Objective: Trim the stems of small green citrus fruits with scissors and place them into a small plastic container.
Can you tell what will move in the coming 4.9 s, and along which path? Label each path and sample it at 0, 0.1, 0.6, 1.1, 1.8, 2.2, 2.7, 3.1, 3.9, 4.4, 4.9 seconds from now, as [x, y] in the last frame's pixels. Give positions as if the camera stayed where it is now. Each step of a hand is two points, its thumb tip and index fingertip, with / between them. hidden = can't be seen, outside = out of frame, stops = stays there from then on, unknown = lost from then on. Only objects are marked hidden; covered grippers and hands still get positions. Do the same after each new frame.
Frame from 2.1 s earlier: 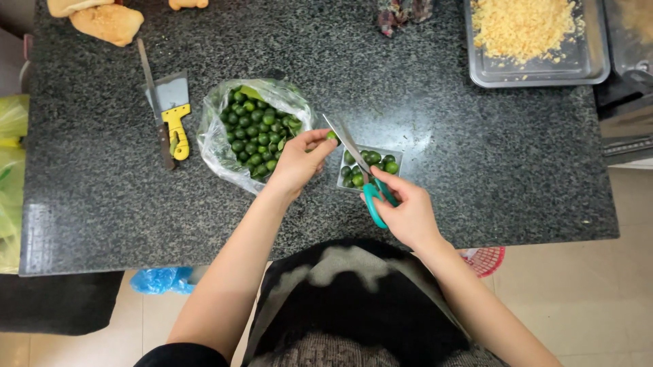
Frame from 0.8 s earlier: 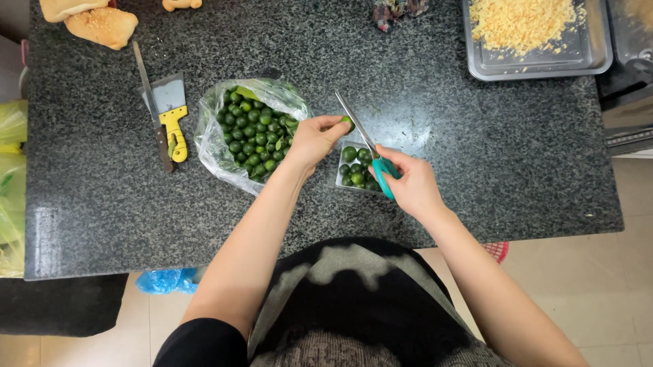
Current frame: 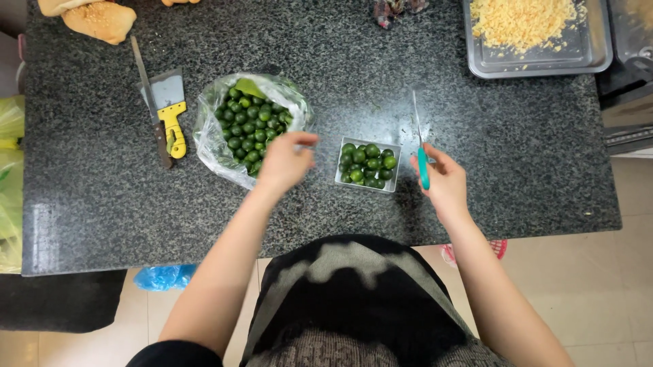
teal-handled scissors: [420, 146] [421, 146] [420, 155] [422, 148] [349, 166] [364, 162] [421, 140] [434, 142] [394, 144] [378, 150] [374, 157]
small green citrus fruit: hidden hidden [272, 163] [267, 161] [269, 163] [293, 158] [328, 151] [378, 172] hidden hidden hidden
left hand: [305, 155]/[320, 139] [276, 151]/[289, 147] [273, 176]/[270, 172] [263, 167]/[263, 151] [266, 145]/[268, 148] [278, 170]/[266, 161] [323, 154]/[325, 145] [380, 180]/[388, 171] [260, 203]/[268, 199] [258, 171]/[255, 165] [257, 141]/[251, 126]
right hand: [412, 158]/[424, 149] [412, 159]/[425, 150] [416, 175]/[425, 159] [418, 168]/[429, 149] [357, 193]/[353, 160] [371, 188]/[371, 158] [420, 163]/[429, 139] [427, 164]/[441, 141] [391, 166]/[400, 144] [377, 172]/[385, 147] [371, 180]/[379, 155]

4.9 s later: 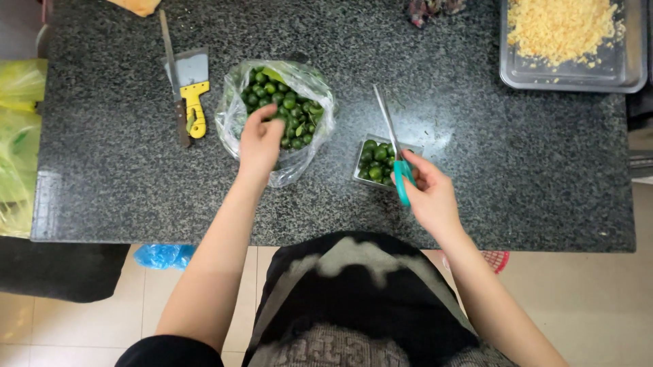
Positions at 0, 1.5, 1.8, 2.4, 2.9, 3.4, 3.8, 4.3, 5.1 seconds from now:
teal-handled scissors: [398, 155] [398, 141] [404, 140] [407, 147] [427, 152] [423, 144] [411, 146] [403, 150] [381, 152]
small green citrus fruit with leafy stem: [273, 116] [377, 105] [384, 107] [383, 115] [364, 162] hidden hidden hidden hidden
small green citrus fruit: hidden [279, 163] [279, 163] [279, 163] [279, 163] [279, 163] [276, 161] [307, 140] [363, 121]
left hand: [281, 126]/[276, 110] [378, 109]/[374, 98] [386, 108]/[382, 97] [381, 115]/[377, 107] [353, 165]/[370, 159] [267, 160]/[281, 153] [276, 165]/[270, 166] [314, 154]/[307, 132] [361, 123]/[356, 112]
right hand: [393, 177]/[403, 153] [397, 169]/[404, 137] [401, 166]/[407, 135] [404, 167]/[409, 143] [422, 162]/[434, 158] [444, 141]/[415, 146] [423, 147]/[399, 154] [399, 163]/[396, 158] [387, 185]/[390, 150]

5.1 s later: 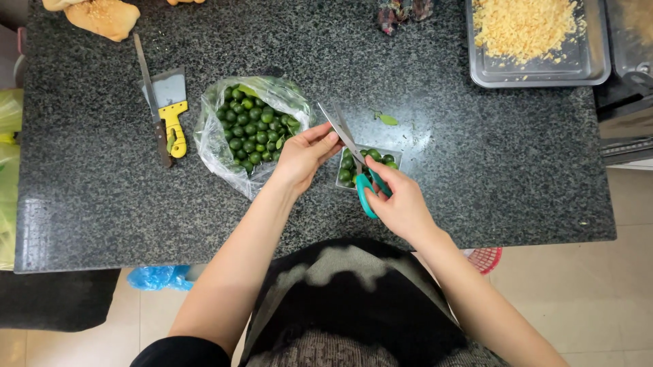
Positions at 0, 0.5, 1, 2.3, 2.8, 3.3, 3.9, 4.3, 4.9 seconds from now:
teal-handled scissors: [358, 161] [368, 160] [405, 147] [360, 157] [365, 156] [377, 155] [335, 169] [344, 154] [372, 142]
small green citrus fruit: [336, 134] [346, 131] [343, 173] hidden hidden hidden hidden hidden hidden
small green citrus fruit: hidden hidden hidden hidden hidden [243, 140] [288, 132] [319, 126] [351, 111]
left hand: [337, 134]/[333, 123] [346, 132]/[341, 125] [333, 173]/[338, 160] [235, 179]/[222, 165] [249, 150]/[250, 142] [241, 135]/[245, 136] [281, 136]/[281, 124] [317, 124]/[317, 118] [349, 108]/[349, 102]
right hand: [367, 193]/[367, 158] [366, 184]/[372, 157] [395, 157]/[399, 155] [355, 171]/[362, 164] [358, 170]/[366, 163] [370, 170]/[378, 164] [342, 194]/[338, 159] [349, 185]/[350, 150] [378, 169]/[380, 137]

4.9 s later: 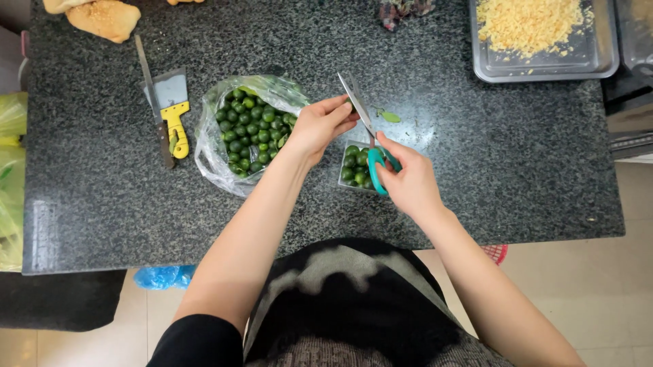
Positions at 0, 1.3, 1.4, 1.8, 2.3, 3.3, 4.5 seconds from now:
teal-handled scissors: [372, 139] [403, 145] [401, 145] [392, 147] [391, 152] stops
small green citrus fruit: hidden hidden hidden hidden hidden [273, 107] [316, 135]
left hand: [349, 105]/[348, 98] [286, 154]/[294, 137] [258, 156]/[268, 145] [243, 146]/[247, 142] [241, 132]/[242, 120] [270, 113]/[268, 101] [317, 133]/[327, 115]
right hand: [378, 165]/[380, 133] [395, 157]/[405, 147] [392, 158]/[402, 147] [383, 161]/[395, 148] [383, 167]/[393, 154] [384, 168]/[396, 155] [379, 173]/[391, 157]

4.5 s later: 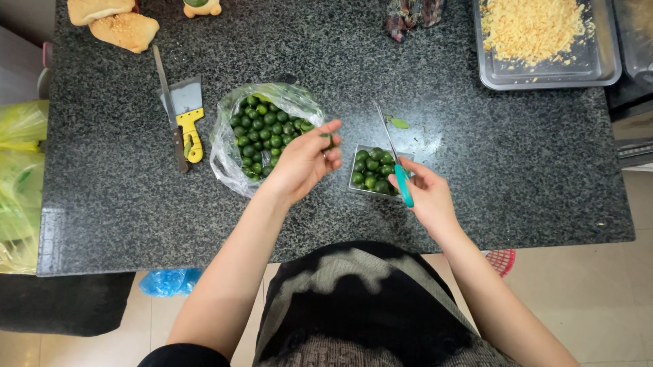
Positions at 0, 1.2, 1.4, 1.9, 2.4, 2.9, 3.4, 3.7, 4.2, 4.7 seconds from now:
teal-handled scissors: [396, 160] [450, 154] stops
small green citrus fruit: [328, 141] [367, 167] [372, 162] hidden hidden hidden hidden hidden hidden hidden
left hand: [330, 139]/[339, 121] [364, 179]/[372, 155] [365, 176]/[373, 161] [368, 161]/[381, 152] [359, 190]/[361, 181] [363, 190]/[363, 181] [364, 181]/[361, 174] [368, 181]/[349, 155] [363, 182]/[352, 162] [363, 183]/[359, 172]
right hand: [389, 178]/[400, 164] [444, 175]/[461, 161] [442, 175]/[463, 167] [404, 175]/[405, 166] [384, 189]/[392, 180] [381, 195]/[386, 182] [385, 190]/[389, 173] [383, 187]/[389, 175] [385, 187]/[386, 178] [390, 177]/[401, 166]

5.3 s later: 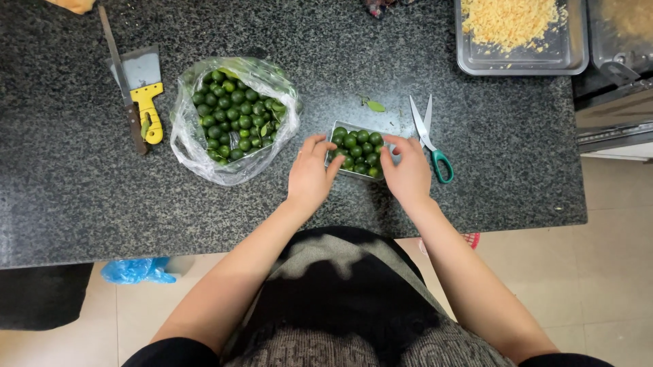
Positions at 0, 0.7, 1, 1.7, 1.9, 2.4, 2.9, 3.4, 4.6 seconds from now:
left hand: [342, 159]/[333, 151] [335, 150]/[328, 145] [333, 157]/[323, 152] [347, 168]/[334, 161] [346, 158]/[337, 144] [344, 154]/[340, 142] [346, 154]/[350, 147] [329, 147]/[333, 135] [342, 143]/[343, 132]
right hand: [384, 151]/[385, 142] [362, 168]/[357, 159] [352, 169]/[351, 153] [359, 156]/[355, 134] [361, 155]/[360, 139] [360, 164]/[367, 157] [361, 165]/[363, 161] [364, 153]/[363, 149] [368, 123]/[372, 121]

